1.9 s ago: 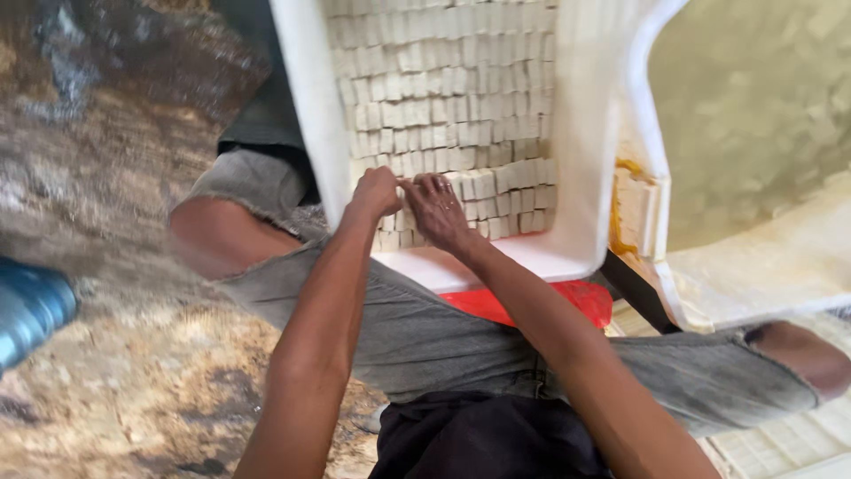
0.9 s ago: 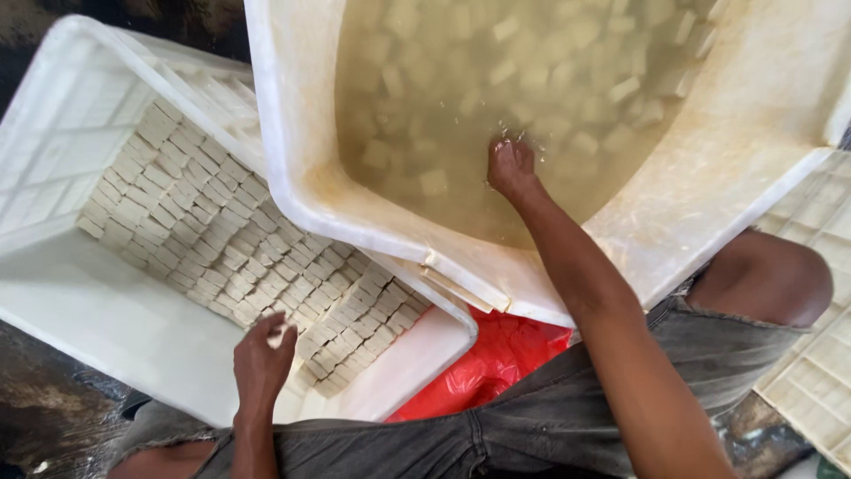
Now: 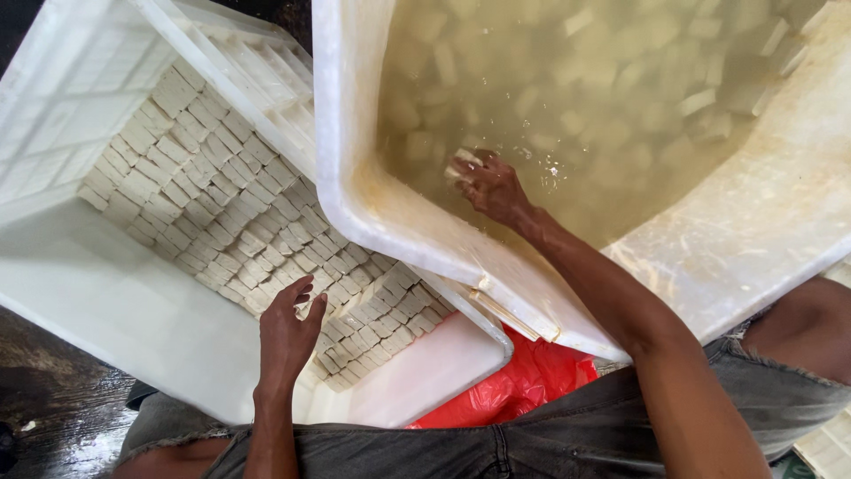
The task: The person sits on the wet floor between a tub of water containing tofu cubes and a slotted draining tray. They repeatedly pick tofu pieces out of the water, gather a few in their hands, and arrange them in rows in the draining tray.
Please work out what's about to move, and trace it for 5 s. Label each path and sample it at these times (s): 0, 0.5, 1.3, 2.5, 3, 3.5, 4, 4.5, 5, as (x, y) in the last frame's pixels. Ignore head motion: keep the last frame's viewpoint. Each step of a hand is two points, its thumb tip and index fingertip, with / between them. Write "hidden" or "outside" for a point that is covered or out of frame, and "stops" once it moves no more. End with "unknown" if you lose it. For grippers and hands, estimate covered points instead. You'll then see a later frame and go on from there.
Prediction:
handful of white tofu pieces: (464, 165) (411, 139) (294, 341) (326, 329) hidden hidden hidden hidden hidden
left hand: (324, 297)/(309, 278) (328, 291)/(311, 268) (231, 308)/(246, 285) (325, 287)/(332, 295) (324, 279)/(312, 268) (332, 96)/(268, 85) (330, 121)/(275, 120) (327, 127)/(273, 121) (330, 125)/(278, 115)
right hand: (457, 185)/(447, 161) (410, 162)/(396, 130) (301, 365)/(276, 320) (317, 349)/(299, 331) (573, 201)/(574, 187) outside outside outside outside

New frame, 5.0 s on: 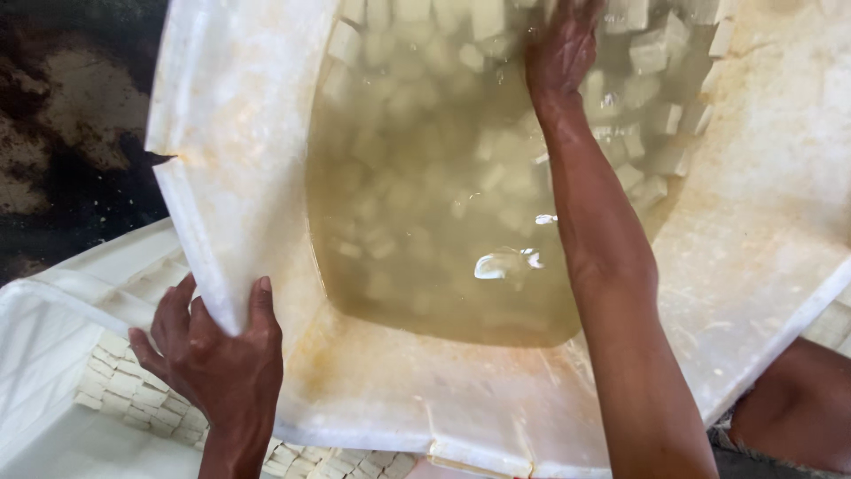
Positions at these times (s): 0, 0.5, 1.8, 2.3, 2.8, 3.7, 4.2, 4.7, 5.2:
handful of white tofu pieces: (580, 1) outside (446, 7) (417, 19) (390, 30) (330, 363) (360, 348) (367, 352) (370, 356)
left hand: (267, 292)/(216, 298) (269, 286)/(218, 293) (277, 283)/(236, 295) (278, 288)/(238, 298) (274, 277)/(237, 284) (327, 384)/(308, 350) (368, 356)/(351, 342) (376, 358)/(363, 344) (371, 377)/(354, 362)
right hand: (541, 22)/outside (527, 5)/outside outside unknown

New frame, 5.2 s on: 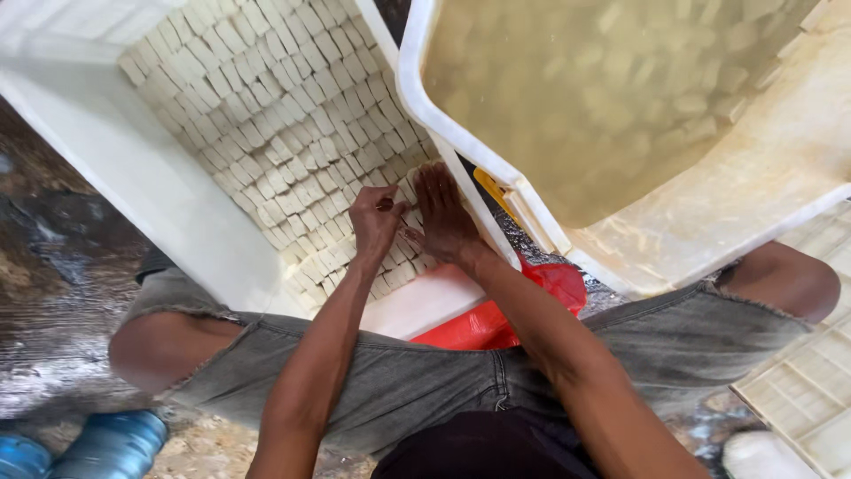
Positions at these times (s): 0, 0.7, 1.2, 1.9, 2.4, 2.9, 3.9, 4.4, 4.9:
handful of white tofu pieces: hidden hidden hidden (681, 94) (681, 83) (687, 72) (450, 248) (431, 281) (433, 283)
left hand: (407, 203)/(395, 185) (402, 49)/(347, 33) (395, 75)/(339, 48) (386, 78)/(339, 46) (394, 76)/(346, 44) (407, 59)/(357, 23) (429, 223)/(448, 187) (417, 281)/(415, 234) (403, 302)/(393, 245)
right hand: (406, 229)/(422, 174) (686, 105)/(704, 82) (698, 78)/(706, 76) (654, 86)/(690, 67) (652, 64)/(720, 66) (698, 54)/(708, 40) (458, 278)/(492, 212) (461, 303)/(485, 226) (464, 291)/(484, 203)

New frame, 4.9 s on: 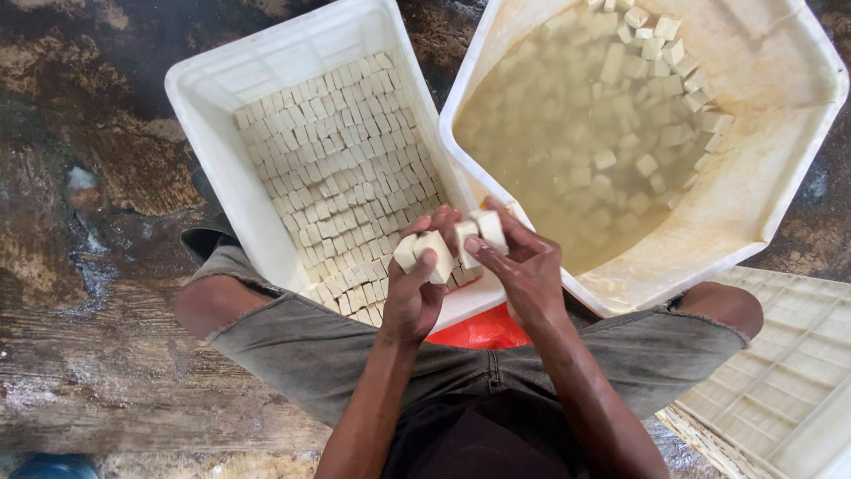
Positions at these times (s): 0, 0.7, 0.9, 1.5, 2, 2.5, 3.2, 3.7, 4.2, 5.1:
handful of white tofu pieces: (452, 245) (452, 250) (450, 251) (376, 231) (386, 247) hidden hidden hidden hidden hidden
handful of white tofu pieces: hidden hidden hidden hidden hidden hidden (587, 185) (605, 180) (573, 179) hidden
left hand: (432, 252)/(428, 219) (397, 245)/(439, 221) (399, 256)/(429, 240) (367, 240)/(365, 217) (393, 254)/(382, 245) (377, 203)/(363, 197) (447, 142)/(414, 124) (450, 144)/(418, 122) (450, 146)/(418, 122) (459, 145)/(428, 118)
right hand: (473, 245)/(488, 199) (430, 280)/(474, 226) (435, 276)/(465, 221) (403, 243)/(373, 233) (383, 265)/(381, 232) (590, 186)/(585, 179) (574, 172)/(590, 178) (598, 175)/(608, 169) (566, 186)/(571, 171) (554, 172)/(565, 159)

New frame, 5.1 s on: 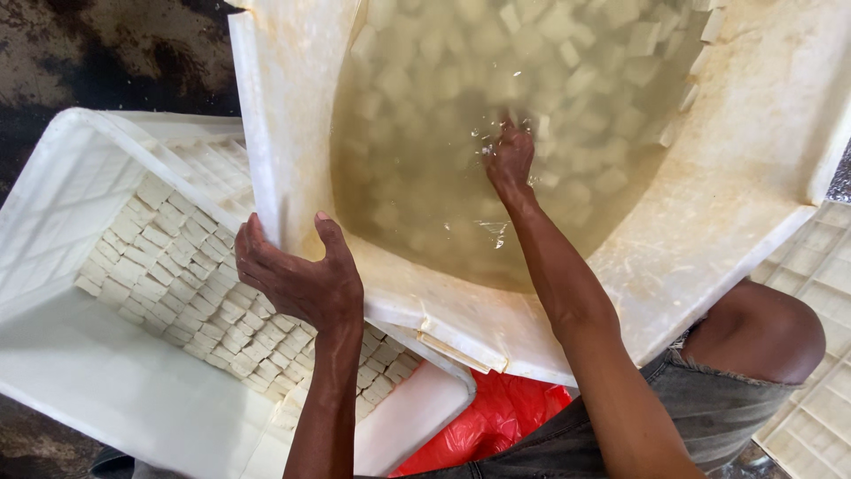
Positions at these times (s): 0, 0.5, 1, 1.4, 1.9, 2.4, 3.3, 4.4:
handful of white tofu pieces: hidden hidden (467, 68) (462, 94) (456, 126) (449, 157) (281, 328) hidden
left hand: (321, 219)/(253, 218) (323, 223)/(254, 220) (325, 220)/(255, 218) (328, 222)/(256, 220) (327, 218)/(254, 217) (335, 196)/(260, 197) (277, 340)/(270, 318) (248, 329)/(228, 320)
right hand: (490, 131)/(497, 111) (482, 116)/(499, 60) (464, 84)/(462, 39) (465, 99)/(426, 76) (467, 110)/(433, 77) (450, 162)/(450, 127) (312, 331)/(283, 338) (502, 176)/(496, 162)

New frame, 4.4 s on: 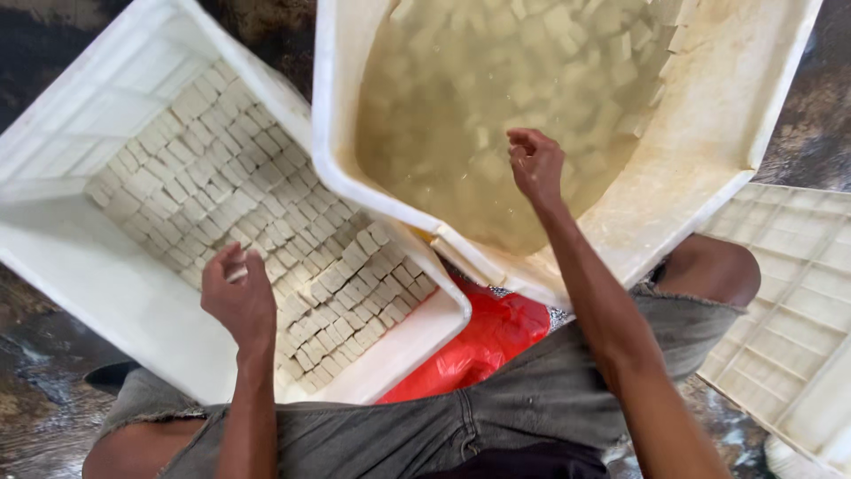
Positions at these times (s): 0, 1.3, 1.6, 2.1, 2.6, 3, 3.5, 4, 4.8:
handful of white tofu pieces: hidden hidden hidden hidden (454, 145) (377, 267) (340, 325) (341, 330) (338, 353)
left hand: (260, 253)/(241, 244) (327, 101)/(270, 107) (326, 103)/(269, 110) (325, 105)/(269, 112) (357, 139)/(307, 125) (341, 250)/(370, 221) (336, 324)/(338, 276) (313, 361)/(280, 303) (300, 337)/(326, 283)
right hand: (502, 143)/(498, 132) (441, 104)/(450, 67) (455, 109)/(449, 72) (441, 124)/(447, 80) (429, 182)/(465, 114) (390, 301)/(387, 261) (354, 355)/(355, 293) (368, 331)/(383, 261) (329, 390)/(285, 377)

